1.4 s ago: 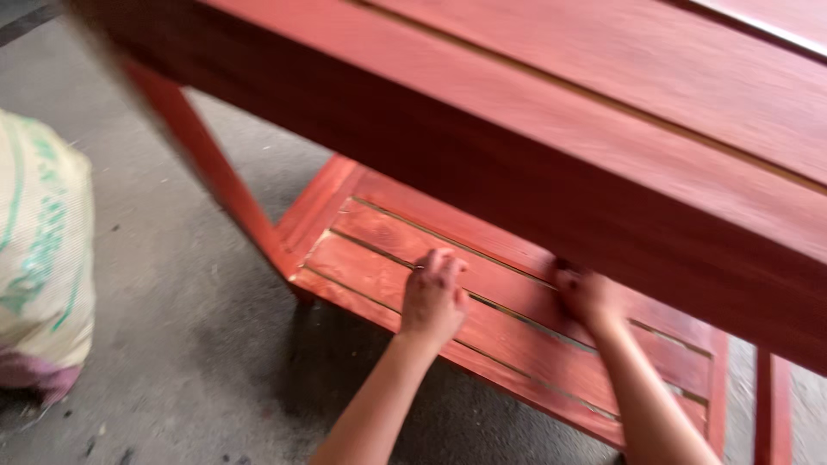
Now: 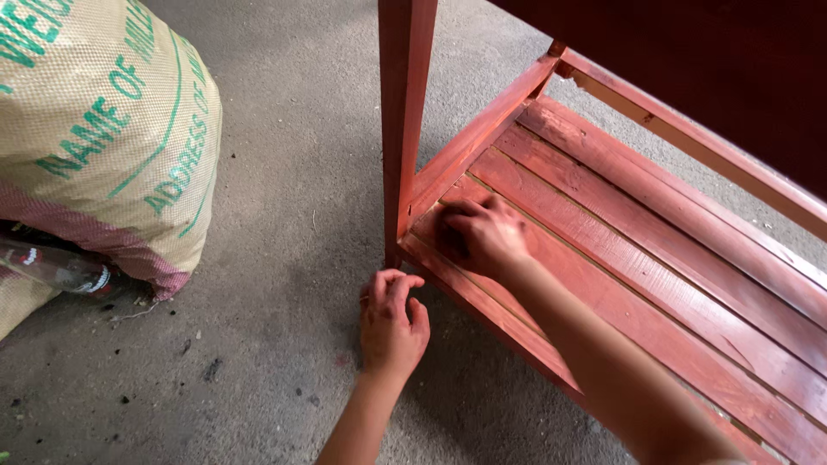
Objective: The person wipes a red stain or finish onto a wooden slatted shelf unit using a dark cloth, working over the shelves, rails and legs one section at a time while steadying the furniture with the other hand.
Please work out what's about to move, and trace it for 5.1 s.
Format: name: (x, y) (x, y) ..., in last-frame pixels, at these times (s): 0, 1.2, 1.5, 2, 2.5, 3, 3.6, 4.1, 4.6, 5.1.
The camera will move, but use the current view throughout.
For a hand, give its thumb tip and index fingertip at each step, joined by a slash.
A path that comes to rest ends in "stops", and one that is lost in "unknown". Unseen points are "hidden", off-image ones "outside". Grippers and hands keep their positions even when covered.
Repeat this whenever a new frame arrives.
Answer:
dark red-stained cloth: (451, 229) (428, 257) (421, 249) (403, 250) (452, 295) (425, 265) outside (708, 442) (533, 303) outside
left hand: (412, 301)/(416, 283) (398, 294)/(398, 276) (390, 287)/(392, 269) (369, 291)/(369, 272) (374, 270)/(376, 252) (396, 295)/(399, 278) (505, 342)/(517, 328) (517, 341)/(528, 322) (513, 321)/(526, 305) (568, 384)/(583, 372)
right hand: (448, 249)/(449, 233) (418, 268)/(421, 253) (429, 276)/(429, 250) (401, 264)/(397, 250) (454, 298)/(441, 291) (426, 298)/(415, 270) outside (675, 435)/(726, 436) (502, 323)/(519, 299) outside

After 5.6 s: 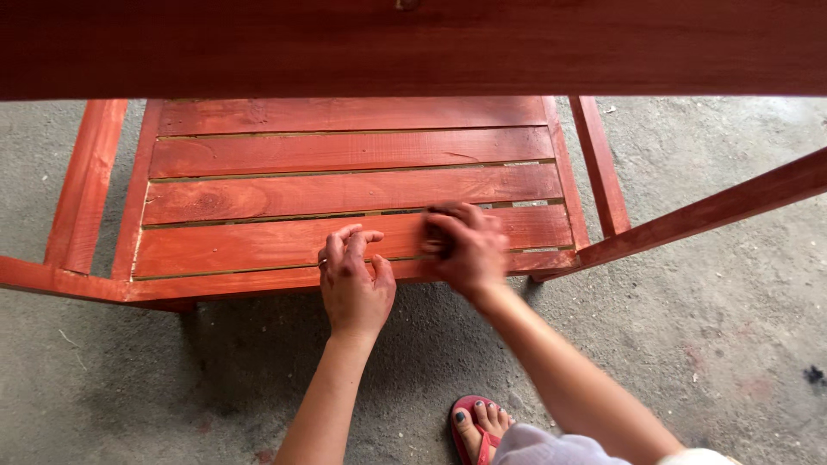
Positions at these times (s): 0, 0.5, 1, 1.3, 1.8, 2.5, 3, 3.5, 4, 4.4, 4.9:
dark red-stained cloth: (439, 235) (541, 231) (533, 242) (539, 232) (570, 219) (359, 239) (326, 231) (315, 231) (174, 244) (475, 221) (535, 161)
left hand: (375, 259)/(376, 239) (388, 263)/(390, 244) (395, 265)/(398, 247) (419, 267)/(423, 249) (405, 264)/(410, 249) (295, 265)/(290, 247) (227, 256)/(219, 240) (177, 311)/(169, 295) (155, 329)/(144, 308) (241, 251)/(237, 232) (307, 234)/(306, 220)
right hand: (441, 252)/(441, 220) (533, 238)/(540, 219) (523, 238)/(525, 224) (523, 250)/(532, 214) (562, 228)/(563, 203) (347, 274)/(349, 224) (327, 258)/(318, 229) (303, 258)/(301, 229) (174, 271)/(166, 250) (472, 240)/(458, 222) (524, 179)/(539, 141)

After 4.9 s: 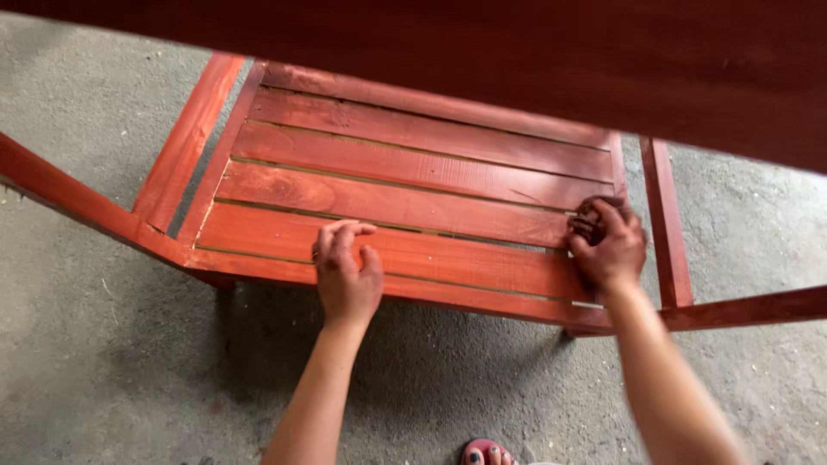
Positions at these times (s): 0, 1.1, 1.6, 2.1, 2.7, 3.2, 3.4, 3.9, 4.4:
dark red-stained cloth: (592, 222) (419, 204) (332, 167) (240, 128) (540, 156) (595, 160) (617, 123) (481, 121) (272, 89)
left hand: (363, 246)/(366, 233) (312, 228)/(313, 211) (354, 236)/(363, 215) (243, 269)/(245, 242) (365, 210)/(345, 162) (344, 228)/(308, 177) (369, 207)/(338, 156) (354, 207)/(314, 156) (306, 219)/(267, 169)
right hand: (576, 237)/(600, 203) (422, 217)/(416, 190) (590, 210)/(608, 210) (237, 141)/(238, 108) (536, 162)/(531, 147) (584, 163)/(605, 143) (592, 152)/(620, 123) (476, 133)/(488, 114) (274, 101)/(267, 77)

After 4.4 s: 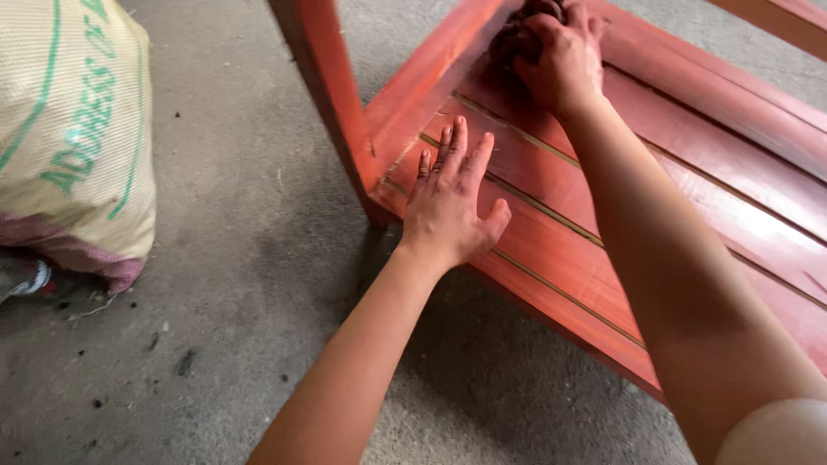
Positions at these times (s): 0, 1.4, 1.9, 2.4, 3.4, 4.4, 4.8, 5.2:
dark red-stained cloth: (521, 35) hidden outside outside outside outside (819, 139) outside
left hand: (499, 207)/(483, 132) (536, 161)/(507, 107) (593, 188)/(576, 129) (549, 180)/(528, 125) (522, 130)/(491, 76) (706, 200)/(688, 142) (723, 225)/(711, 159) (704, 215)/(703, 155)

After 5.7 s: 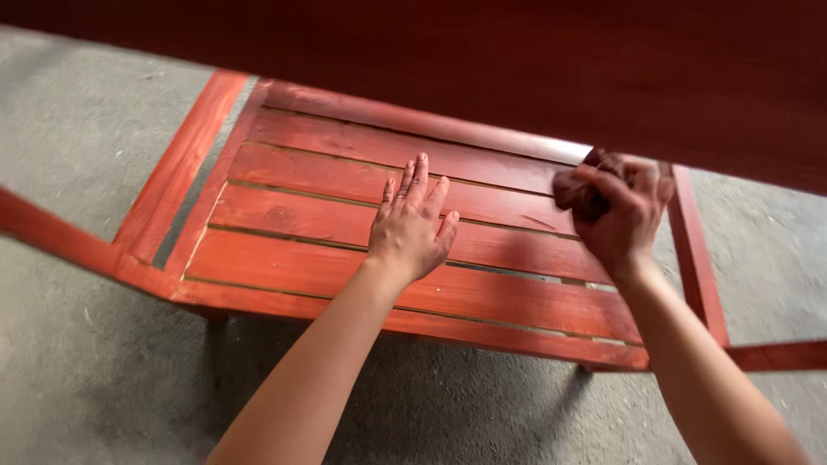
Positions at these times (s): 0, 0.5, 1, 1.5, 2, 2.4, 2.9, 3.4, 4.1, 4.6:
dark red-stained cloth: (588, 187) outside (625, 321) (618, 283) (613, 249) (609, 224) (725, 323) (671, 240) (643, 209) (626, 189)
left hand: (454, 216)/(440, 177) (591, 293)/(585, 251) (585, 245)/(587, 206) (586, 250)/(587, 226) (548, 245)/(537, 220) (544, 260)/(548, 215) (579, 279)/(585, 228) (612, 261)/(612, 217) (580, 243)/(567, 211) (586, 221)/(575, 182)
right hand: (581, 193)/(581, 172) outside/(739, 450) (637, 326)/(633, 296) (653, 216)/(635, 215) (662, 167)/(645, 168) (644, 213)/(630, 220) (716, 315)/(694, 309) (666, 248)/(669, 224) (642, 145)/(645, 128) (634, 199)/(625, 193)

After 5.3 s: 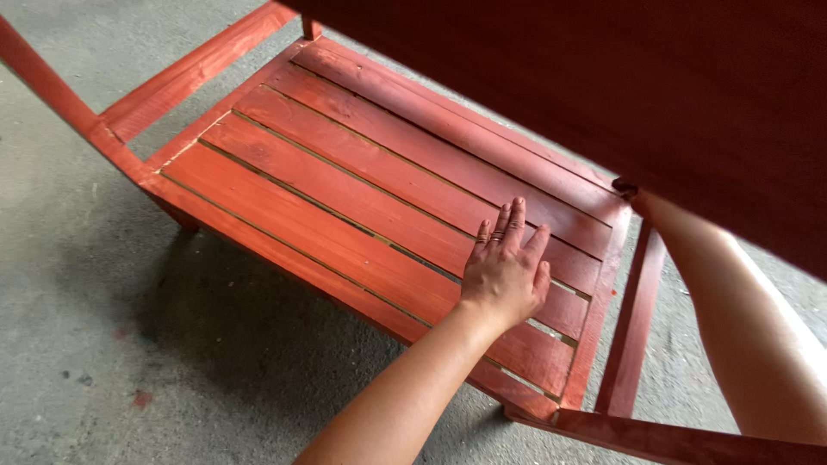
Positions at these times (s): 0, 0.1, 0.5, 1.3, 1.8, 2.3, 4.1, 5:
dark red-stained cloth: (625, 189) (627, 193) (627, 205) (678, 405) (672, 283) (600, 443) outside outside
left hand: (544, 261)/(542, 224) (550, 264)/(546, 229) (565, 266)/(563, 226) (569, 307)/(575, 267) (538, 325)/(545, 278) (526, 342)/(532, 299) (480, 381)/(501, 328) (501, 377)/(520, 328)
right hand: (620, 182)/(623, 157) (624, 191)/(626, 163) (627, 221)/(637, 200) (707, 420)/(688, 397) (677, 277)/(674, 262) (594, 437)/(589, 432) outside outside

